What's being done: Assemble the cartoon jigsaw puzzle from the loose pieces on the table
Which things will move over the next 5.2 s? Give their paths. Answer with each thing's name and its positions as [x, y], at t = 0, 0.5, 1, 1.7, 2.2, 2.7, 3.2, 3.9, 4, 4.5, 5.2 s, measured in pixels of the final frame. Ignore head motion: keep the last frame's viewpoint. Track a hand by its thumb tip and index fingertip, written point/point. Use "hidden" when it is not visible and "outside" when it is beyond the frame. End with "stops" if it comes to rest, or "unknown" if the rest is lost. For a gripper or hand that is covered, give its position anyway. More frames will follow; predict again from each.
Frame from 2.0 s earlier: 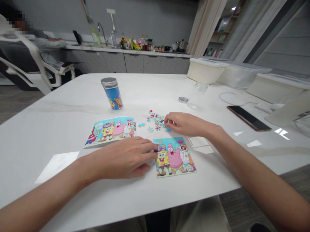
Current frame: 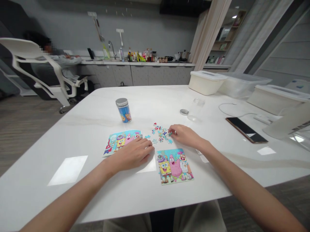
left hand: [149, 152]/[151, 154] [154, 165]/[157, 165] [149, 156]/[150, 158] [148, 155]/[150, 157] [149, 153]/[150, 154] [149, 154]/[150, 154] [146, 147]/[145, 146] [146, 147]/[145, 147] stops
right hand: [173, 134]/[169, 134] [171, 135]/[171, 137] [173, 133]/[169, 133] [176, 132]/[174, 134] [175, 135]/[172, 136] [174, 136]/[172, 137] [176, 134]/[174, 134] [171, 138]/[169, 141] [172, 140]/[169, 142] [173, 141]/[171, 141] [173, 138]/[167, 141]

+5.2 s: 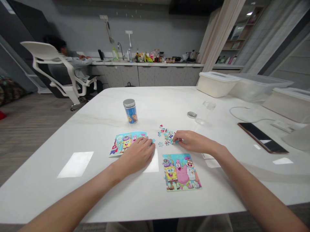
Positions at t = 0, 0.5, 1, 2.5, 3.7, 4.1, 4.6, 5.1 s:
light turquoise puzzle piece: hidden hidden hidden [176, 136] [183, 136] hidden hidden hidden
left hand: [152, 151]/[152, 151] [151, 151]/[152, 151] [151, 151]/[151, 152] [161, 183]/[173, 182] [152, 148]/[151, 152] [151, 149]/[152, 152] stops
right hand: [180, 142]/[173, 144] [180, 142]/[173, 142] [179, 143]/[176, 144] [179, 138]/[179, 141] [194, 132]/[188, 133] [182, 133]/[174, 134] [182, 136]/[175, 141] [185, 138]/[179, 143]

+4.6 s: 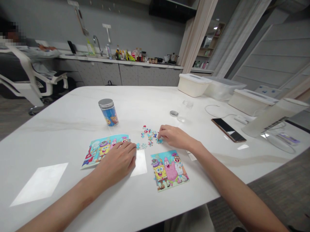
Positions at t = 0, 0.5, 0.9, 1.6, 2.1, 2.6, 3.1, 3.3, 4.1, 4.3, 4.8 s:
right hand: [165, 136]/[159, 141] [168, 137]/[163, 143] [171, 137]/[167, 143] [164, 136]/[156, 136] [162, 136]/[156, 138] [160, 141]/[152, 141] [158, 141]/[152, 141] [157, 141]/[153, 140] [157, 139]/[156, 139] [156, 141]/[153, 140] [156, 142]/[152, 142]

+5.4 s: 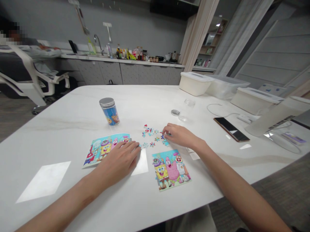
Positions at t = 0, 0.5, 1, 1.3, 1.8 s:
left hand: [136, 154]/[140, 153] [131, 148]/[134, 143] [139, 132]/[138, 136] [141, 137]/[143, 136] [140, 138]/[144, 137]
right hand: [167, 135]/[164, 136] [171, 133]/[167, 135] [172, 132]/[168, 135] [173, 135]/[169, 135] [167, 129]/[165, 131]

